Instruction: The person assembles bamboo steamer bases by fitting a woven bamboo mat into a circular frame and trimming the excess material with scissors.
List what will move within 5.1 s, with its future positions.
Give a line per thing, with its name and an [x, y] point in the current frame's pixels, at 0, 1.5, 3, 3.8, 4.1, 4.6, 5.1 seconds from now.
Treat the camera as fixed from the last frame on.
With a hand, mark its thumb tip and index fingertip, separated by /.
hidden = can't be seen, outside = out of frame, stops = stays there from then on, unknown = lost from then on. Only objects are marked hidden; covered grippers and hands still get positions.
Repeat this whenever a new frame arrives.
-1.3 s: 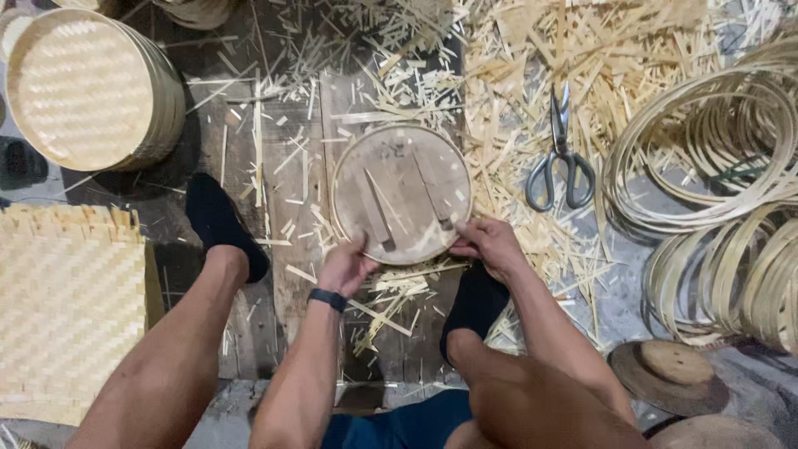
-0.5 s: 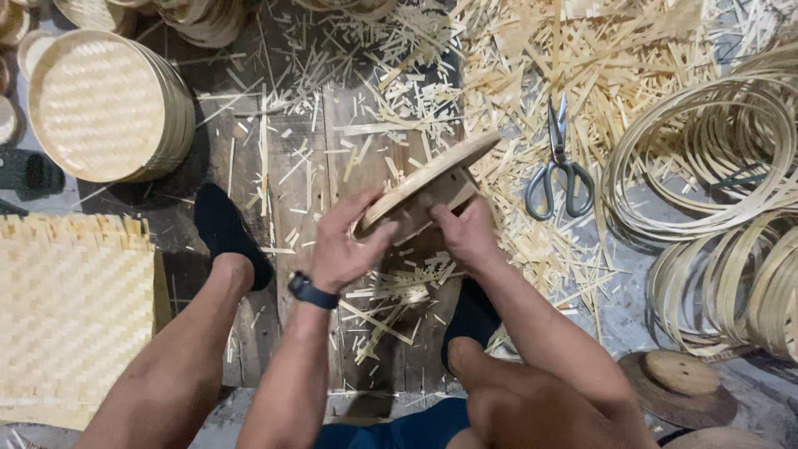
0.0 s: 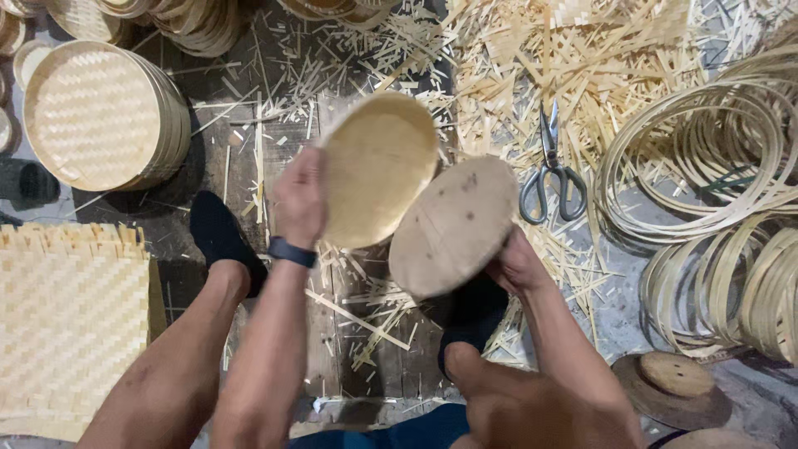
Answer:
round wooden mold disc: [453, 226] hidden [383, 194] [383, 194] [383, 194] hidden hidden
round woven bamboo tray: [377, 170] [390, 190] [99, 111] [103, 105] stops
woven bamboo mat: [70, 322] [70, 322] [70, 322] [54, 288] [168, 162] [417, 200] [411, 198]
left hand: [315, 153]/[327, 152] [436, 254]/[440, 227] [122, 168]/[122, 146] outside [105, 281]/[111, 269] [369, 228]/[360, 230] [345, 202]/[334, 201]
right hand: [480, 245]/[473, 206] [464, 252]/[461, 246] [438, 250]/[442, 246] [434, 250]/[439, 244] [449, 233]/[447, 239] [469, 211]/[474, 205] [468, 202]/[476, 193]

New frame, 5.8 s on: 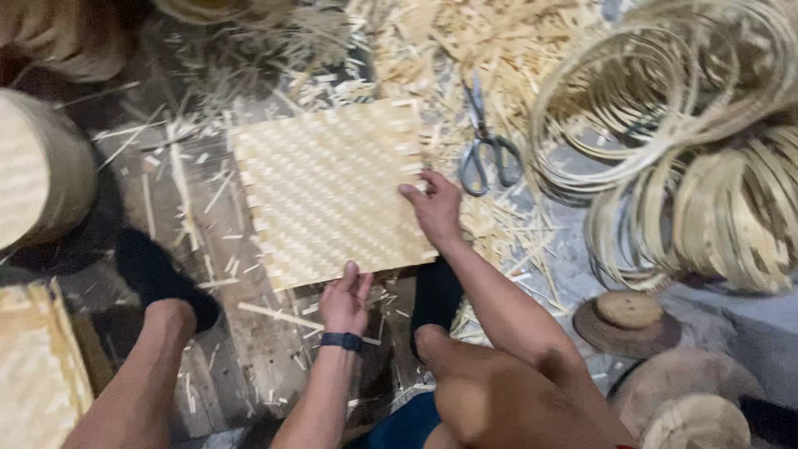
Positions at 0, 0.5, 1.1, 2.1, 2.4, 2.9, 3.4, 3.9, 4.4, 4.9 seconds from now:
thin bamboo hoop: hidden hidden [605, 129] [354, 161] [338, 183] [358, 230] [366, 255] [345, 194] [350, 181] [347, 184]
left hand: [349, 267]/[346, 274] [351, 263]/[347, 265] [415, 297]/[412, 296] [261, 178]/[294, 185] [239, 197]/[269, 197] [260, 204]/[261, 227] [285, 196]/[276, 218] [240, 207]/[266, 216] [244, 210]/[274, 212] [239, 211]/[257, 224]
right hand: [401, 189]/[417, 177] [436, 177]/[450, 159] [574, 187]/[573, 179] [421, 237]/[430, 233] [431, 188]/[439, 170] [426, 160]/[443, 188] [406, 170]/[440, 191] [439, 149]/[432, 184] [450, 151]/[441, 185] [448, 169]/[443, 145]

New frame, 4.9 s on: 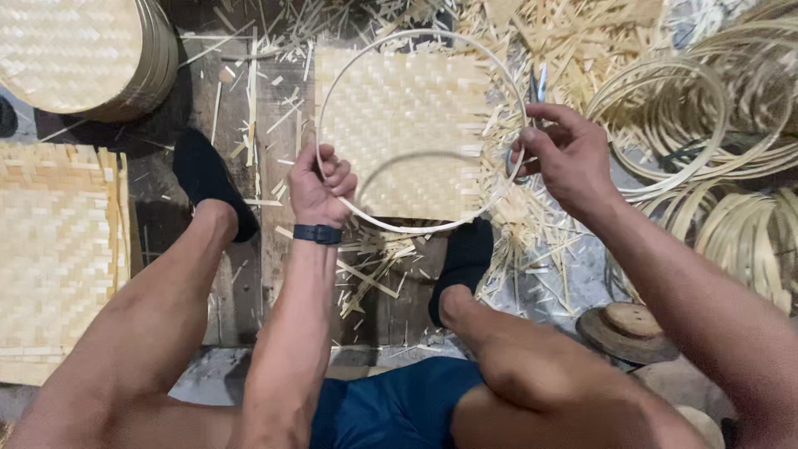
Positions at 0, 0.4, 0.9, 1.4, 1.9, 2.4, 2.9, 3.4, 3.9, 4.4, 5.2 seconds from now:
thin bamboo hoop: [421, 131] [408, 130] [399, 136] [406, 135] [406, 142] [401, 141] [399, 133] [401, 134] [405, 132] [401, 128] [399, 136]
left hand: [307, 137]/[322, 154] [305, 131]/[318, 122] [331, 146]/[322, 131] [335, 145]/[326, 139] [335, 150]/[328, 147] [334, 153]/[327, 148] [384, 88]/[379, 66] [387, 72]/[387, 72] [395, 77]/[396, 66] [399, 65]/[395, 76] [357, 84]/[354, 103]
right hand: [527, 134]/[525, 112] [507, 129]/[508, 112] [472, 141]/[476, 130] [474, 142]/[479, 136] [473, 145]/[479, 140] [469, 142]/[474, 139] [369, 214]/[373, 156] [377, 222]/[374, 167] [372, 204]/[372, 170] [428, 66]/[432, 93] [443, 81]/[442, 109]

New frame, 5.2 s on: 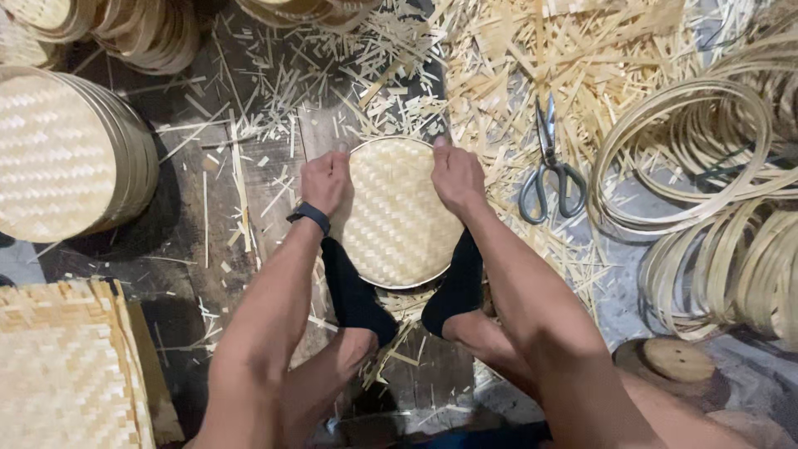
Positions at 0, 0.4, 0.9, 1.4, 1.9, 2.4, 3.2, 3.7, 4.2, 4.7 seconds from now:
round wooden mold disc: hidden hidden hidden hidden hidden hidden [377, 217] [390, 230] [400, 210] [390, 205]
woven bamboo mat: [394, 212] [393, 207] [386, 218] [386, 210] [388, 234] [395, 225] [372, 228] [382, 235] [395, 213] [388, 209]
thin bamboo hoop: [394, 213] [393, 209] [385, 223] [386, 213] [389, 236] [395, 225] hidden hidden hidden hidden
large metal scissors: [549, 161] [549, 161] [549, 161] [549, 161] [549, 161] [549, 161] [549, 161] [549, 161] [550, 160] [541, 191]
left hand: [342, 152]/[341, 167] [344, 155]/[345, 159] [358, 252]/[332, 243] [349, 269]/[351, 258] [297, 228]/[297, 223] [309, 197]/[320, 200] [386, 225]/[322, 218] [376, 246]/[341, 207] [446, 221]/[410, 177] [437, 215]/[419, 177]
right hand: [437, 142]/[438, 165] [359, 292]/[355, 244] [417, 273]/[443, 252] [445, 255]/[435, 247] [516, 169]/[530, 151] [452, 218]/[464, 210] [400, 228]/[397, 185] [414, 216]/[399, 180] [524, 196]/[562, 175] [527, 222]/[537, 214]

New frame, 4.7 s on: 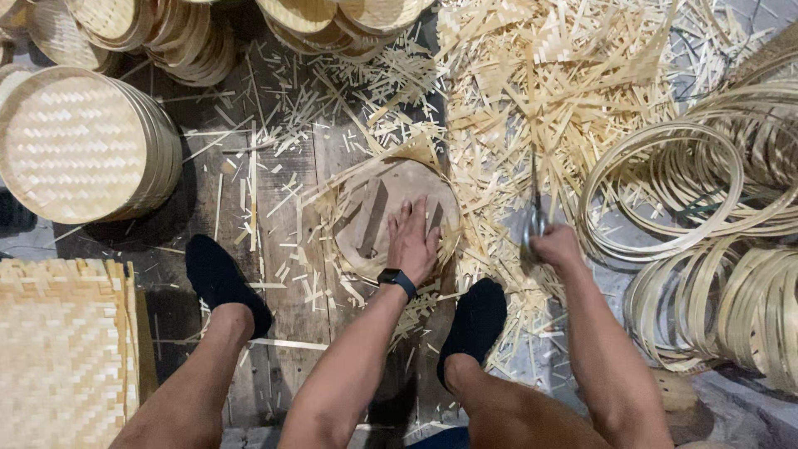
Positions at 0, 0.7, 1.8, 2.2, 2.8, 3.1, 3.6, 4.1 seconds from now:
round wooden mold disc: [393, 220] [392, 225] [396, 225] [396, 225] [395, 230] [393, 238] [393, 229] [393, 240]
woven bamboo mat: [390, 220] [390, 226] [394, 225] [394, 225] [394, 229] [392, 237] [393, 229] [392, 239]
large metal scissors: [536, 218] [477, 211] [462, 192] [453, 186] [472, 196] [451, 200] stops
left hand: [435, 230]/[421, 195] [426, 244]/[423, 203] [418, 256]/[429, 217] [416, 264]/[432, 229] [409, 276]/[409, 253] [429, 208]/[366, 213] [436, 229]/[377, 202] [436, 256]/[399, 206]
right hand: [523, 246]/[534, 240] [482, 229]/[509, 216] [481, 203]/[496, 195] [474, 200]/[494, 195] [487, 212]/[506, 208] [467, 217]/[489, 211] [470, 208]/[487, 202] [484, 210]/[492, 202]

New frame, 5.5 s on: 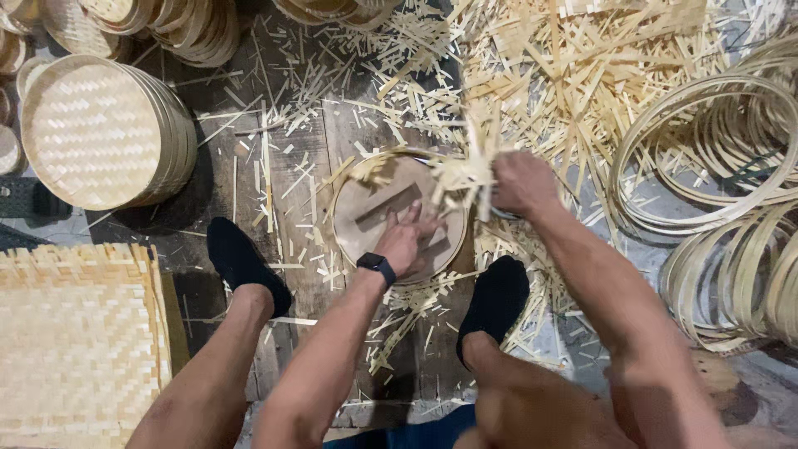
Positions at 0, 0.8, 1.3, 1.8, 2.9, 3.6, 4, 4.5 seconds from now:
round wooden mold disc: [399, 217] [397, 216] [402, 214] [409, 219] [413, 222] [413, 219] [416, 221] [421, 201]
woven bamboo mat: [399, 217] [397, 216] [402, 214] [409, 219] [413, 222] [413, 219] [416, 221] [421, 201]
thin bamboo hoop: [399, 217] [397, 216] [402, 214] [409, 219] [413, 222] [413, 219] [416, 221] [421, 201]
large metal scissors: [471, 175] [469, 174] [471, 173] [477, 178] [547, 152] stops
left hand: [419, 251]/[445, 220] [428, 185]/[365, 193] [448, 211]/[390, 182] [449, 240]/[417, 185] [406, 156]/[394, 151] [351, 183]/[347, 188] [354, 206]/[347, 204] [382, 252]/[385, 251]
right hand: [491, 188]/[507, 178] [511, 181]/[512, 166] [513, 182]/[516, 169] [501, 193]/[517, 176] [472, 208]/[476, 204] [473, 230]/[477, 232] [476, 230]/[477, 235] [467, 236]/[465, 240]

